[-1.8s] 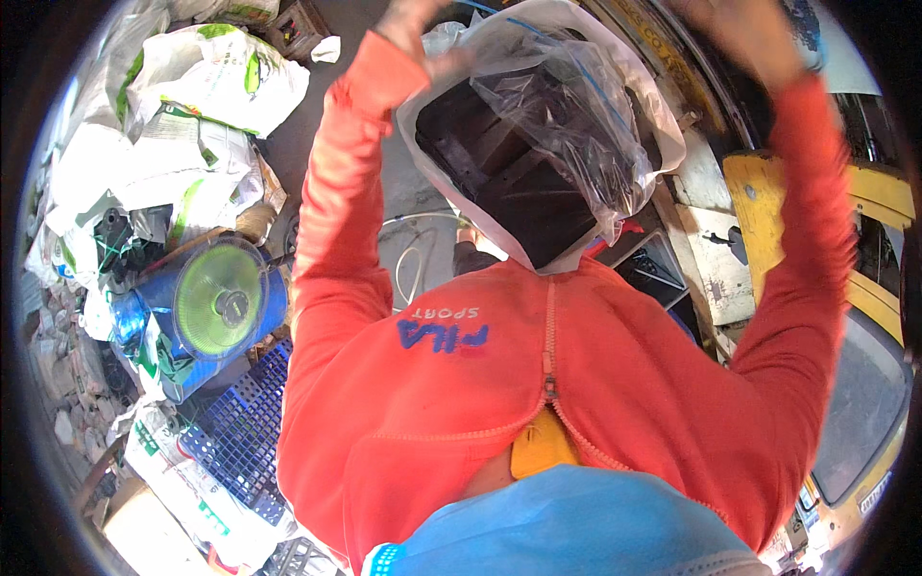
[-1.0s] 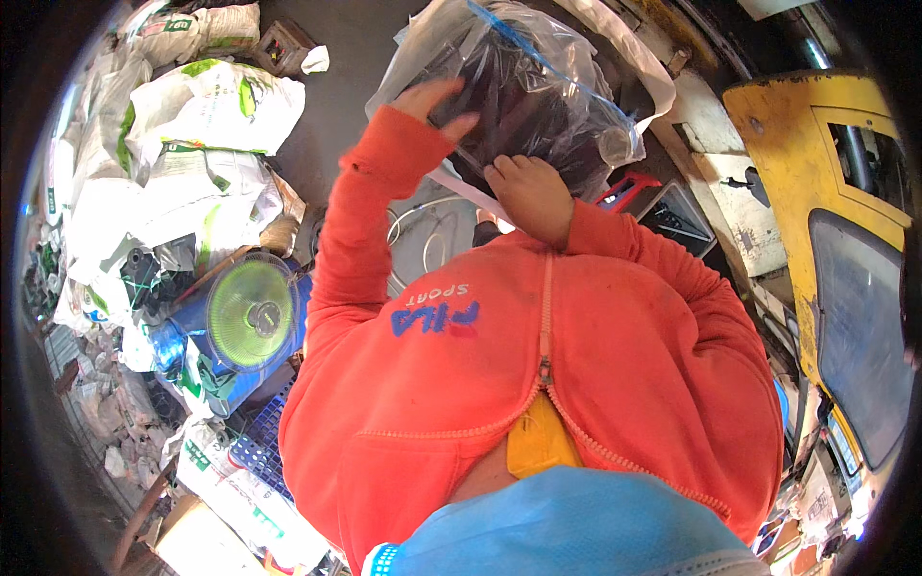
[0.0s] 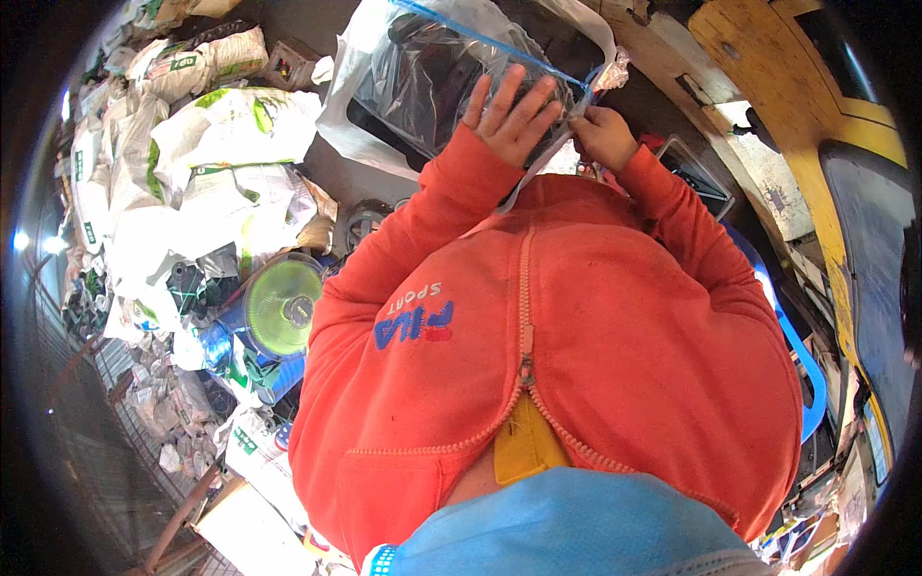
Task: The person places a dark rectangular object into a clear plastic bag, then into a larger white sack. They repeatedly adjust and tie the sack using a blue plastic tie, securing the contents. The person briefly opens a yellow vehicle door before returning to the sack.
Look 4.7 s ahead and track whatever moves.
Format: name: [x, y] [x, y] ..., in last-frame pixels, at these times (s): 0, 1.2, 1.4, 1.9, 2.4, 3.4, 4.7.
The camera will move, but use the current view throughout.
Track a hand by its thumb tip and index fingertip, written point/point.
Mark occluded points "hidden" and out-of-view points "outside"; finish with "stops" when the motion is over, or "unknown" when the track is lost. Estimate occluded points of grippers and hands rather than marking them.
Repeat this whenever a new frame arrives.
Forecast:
large white woven sack: [468, 79] [467, 92] [469, 91] [469, 91] [469, 93] [470, 90] [478, 107]
clear plastic bag: [468, 79] [479, 78] [478, 78] [472, 84] [461, 90] [468, 85] [478, 104]
blue plastic tie: [507, 50] [492, 26] [494, 24] [491, 37] [432, 63] [520, 67] [540, 127]
left hand: [530, 133]/[550, 112] [421, 121]/[416, 131] [405, 122]/[407, 134] [403, 129]/[401, 144] [408, 165]/[395, 172] [537, 156]/[467, 94] [529, 157]/[451, 89]
right hand: [570, 119]/[572, 134] [521, 20]/[525, 9] [524, 20]/[522, 5] [524, 16]/[524, 5] [522, 15]/[531, 11] [561, 117]/[565, 113] [685, 227]/[696, 216]

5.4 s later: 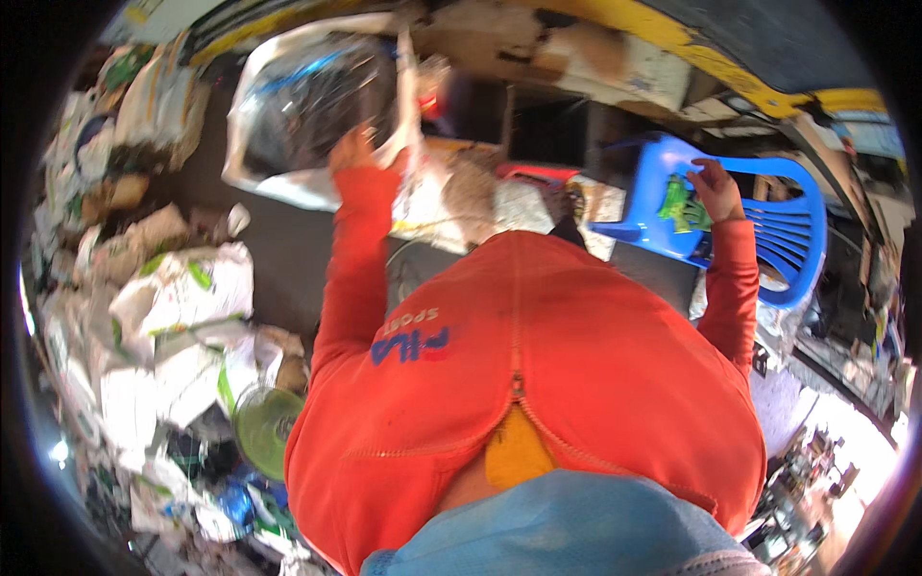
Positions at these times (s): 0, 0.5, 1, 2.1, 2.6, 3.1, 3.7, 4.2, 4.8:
large white woven sack: [343, 122] [362, 122] [354, 141] [350, 154] [352, 150] [357, 154] [344, 167] [350, 160] [355, 150]
clear plastic bag: [310, 104] [302, 125] stops
yellow sliding machine door with window: [764, 36] outside outside outside outside outside outside outside outside
left hand: [410, 151]/[367, 122] [357, 155]/[352, 164] [340, 204]/[333, 209] [321, 230]/[321, 226] [328, 232]/[327, 235] [324, 232]/[321, 229] [292, 232]/[281, 223] [311, 228]/[294, 214] [314, 213]/[290, 202]
right hand: [693, 177]/[696, 165] [847, 115]/[852, 122] [829, 83]/[825, 94] unknown

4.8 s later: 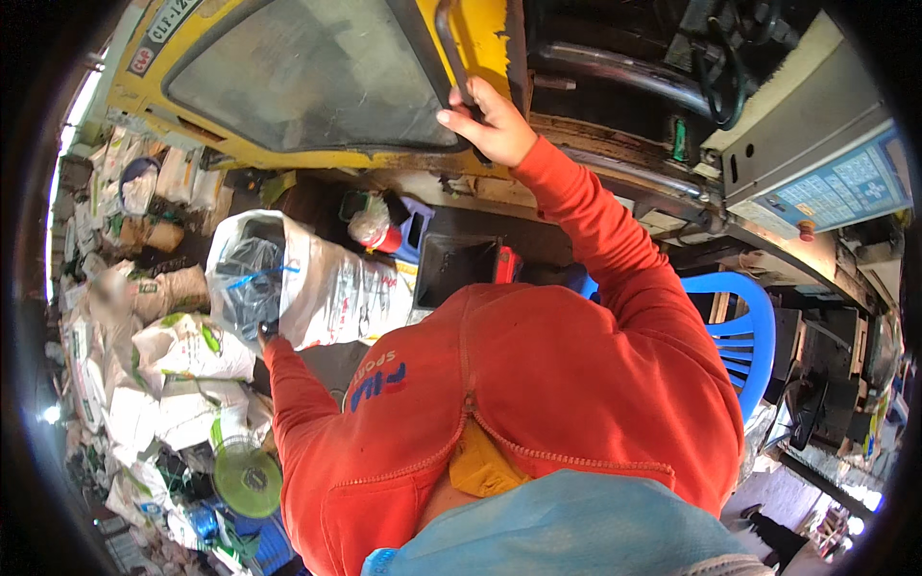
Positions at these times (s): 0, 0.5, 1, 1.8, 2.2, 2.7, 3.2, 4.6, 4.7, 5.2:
large white woven sack: [310, 285] [313, 286] [304, 283] [292, 285] [283, 285] [265, 295] [252, 299] [287, 286] [288, 288] [299, 279]
clear plastic bag: [248, 281] [248, 281] [248, 281] [248, 281] [245, 305] [231, 306] [224, 310] [267, 295] [268, 295] [282, 286]
blue plastic tie: [254, 275] [254, 275] [254, 275] [254, 275] [250, 276] [245, 304] [238, 310] [206, 305] stops
yellow sliding machine door with window: [310, 72] [504, 57] [585, 65] [156, 218] stops
left hand: [276, 331]/[261, 319] [276, 333]/[263, 320] [287, 337]/[271, 324] [293, 330]/[290, 330] [281, 340]/[279, 342] [272, 347]/[266, 352] [273, 353]/[266, 348] [227, 302]/[229, 305] [224, 297]/[224, 294] [264, 287]/[263, 276]
right hand: [439, 121]/[454, 106] [767, 176]/[742, 172] [819, 192]/[805, 196] [326, 218]/[344, 227] [316, 223]/[327, 222] [300, 245]/[317, 243] [260, 296]/[239, 298] [243, 261]/[249, 254] [246, 260]/[250, 254] [215, 232]/[221, 226]

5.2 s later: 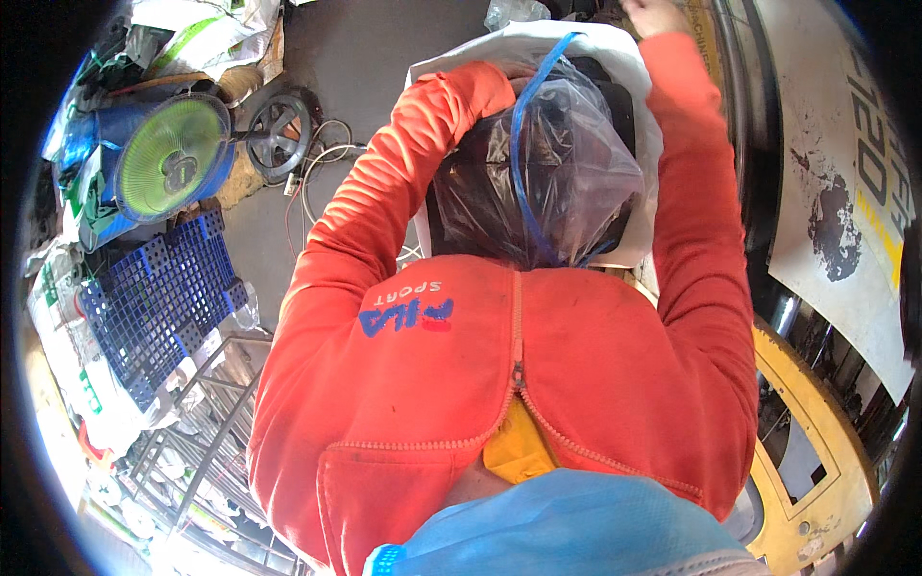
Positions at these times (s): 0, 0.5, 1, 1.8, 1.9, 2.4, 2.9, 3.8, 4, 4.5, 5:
large white woven sack: [536, 144] [538, 146] [543, 152] [529, 156] [531, 155] [530, 155] [562, 158] stops
clear plastic bag: [540, 166] [537, 168] [545, 165] [577, 177] [577, 177] [565, 176] [551, 156] [545, 163] [554, 166] [553, 183] [537, 186]
blue plastic tie: [517, 144] [517, 144] [565, 157] [579, 185] [579, 185] [579, 185] [568, 147] [641, 171] [641, 168] [613, 169] [578, 193]
left hand: [517, 98]/[530, 82] [526, 100]/[535, 88] [546, 71]/[577, 79] [565, 140]/[621, 104] [577, 174]/[651, 148] [548, 156]/[575, 151] [517, 94]/[532, 80] [488, 178]/[510, 71] [531, 170]/[547, 56] [552, 177]/[555, 185] [562, 180]/[580, 175]
right hand: outside outside outside outside outside [620, 149]/[629, 145] [543, 207]/[574, 192] [648, 139]/[641, 137] [648, 138]/[642, 136] [618, 149]/[610, 143] [601, 212]/[603, 218]

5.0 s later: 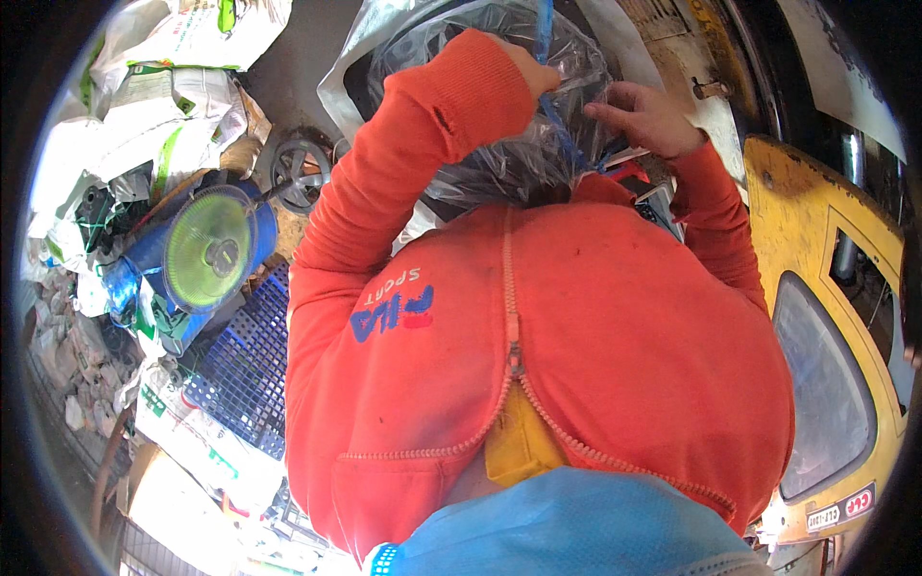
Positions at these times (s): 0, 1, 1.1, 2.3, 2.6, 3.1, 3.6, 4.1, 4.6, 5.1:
large white woven sack: [493, 94] [496, 65] [498, 65] [488, 74] [483, 79] [459, 97] [482, 90] [484, 94] [490, 94] [482, 88]
clear plastic bag: [504, 115] [488, 87] [488, 92] [515, 100] [499, 100] [489, 108] [479, 97] [480, 96] [484, 87] [508, 73]
blue plastic tie: [547, 101] [530, 8] [540, 15] [532, 38] [555, 56] outside [566, 42] [586, 88] [721, 21] outside
left hand: [524, 97]/[544, 82] [522, 90]/[543, 60] [516, 53]/[537, 20] outside outside [530, 57]/[535, 51] [567, 120]/[567, 113] [577, 158]/[578, 156] [545, 110]/[545, 121] outside
right hand: [594, 108]/[604, 113] outside outside outside outside outside [636, 43]/[634, 75] [650, 97]/[650, 128] unknown

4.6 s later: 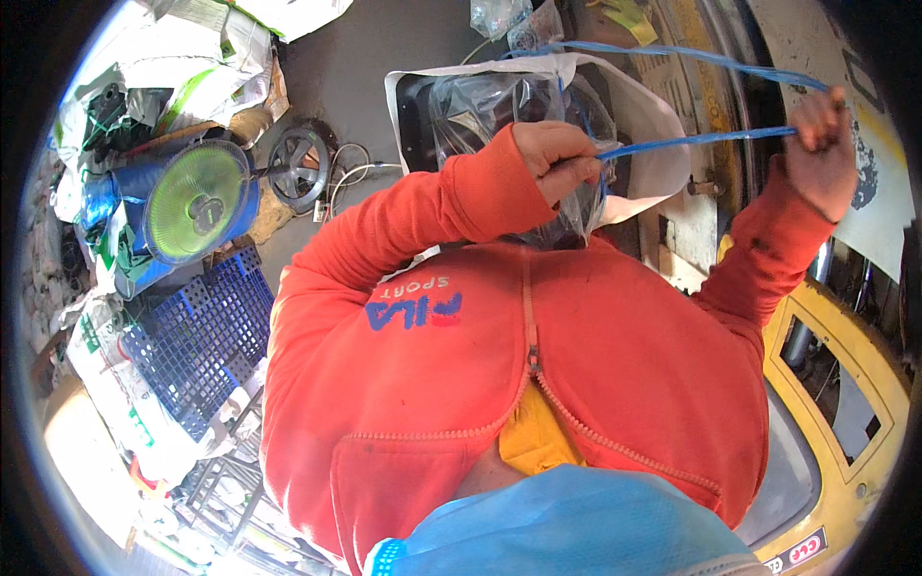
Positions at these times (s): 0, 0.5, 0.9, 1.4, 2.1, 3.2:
large white woven sack: [536, 144] [529, 137] [506, 140] [501, 145] [499, 140] [490, 138]
clear plastic bag: [519, 137] [541, 132] stops
blue plastic tie: [735, 134] outside [519, 36] [506, 45] [507, 39] [494, 40]
left hand: [590, 170]/[585, 178] outside/[470, 8] [450, 40]/[464, 24] [459, 55]/[464, 43] [458, 38]/[466, 28] [438, 59]/[440, 49]
right hand: [837, 115]/[831, 103] outside [466, 28]/[468, 24] [450, 42]/[450, 45] [450, 47]/[449, 52] [433, 4]/[423, 34]

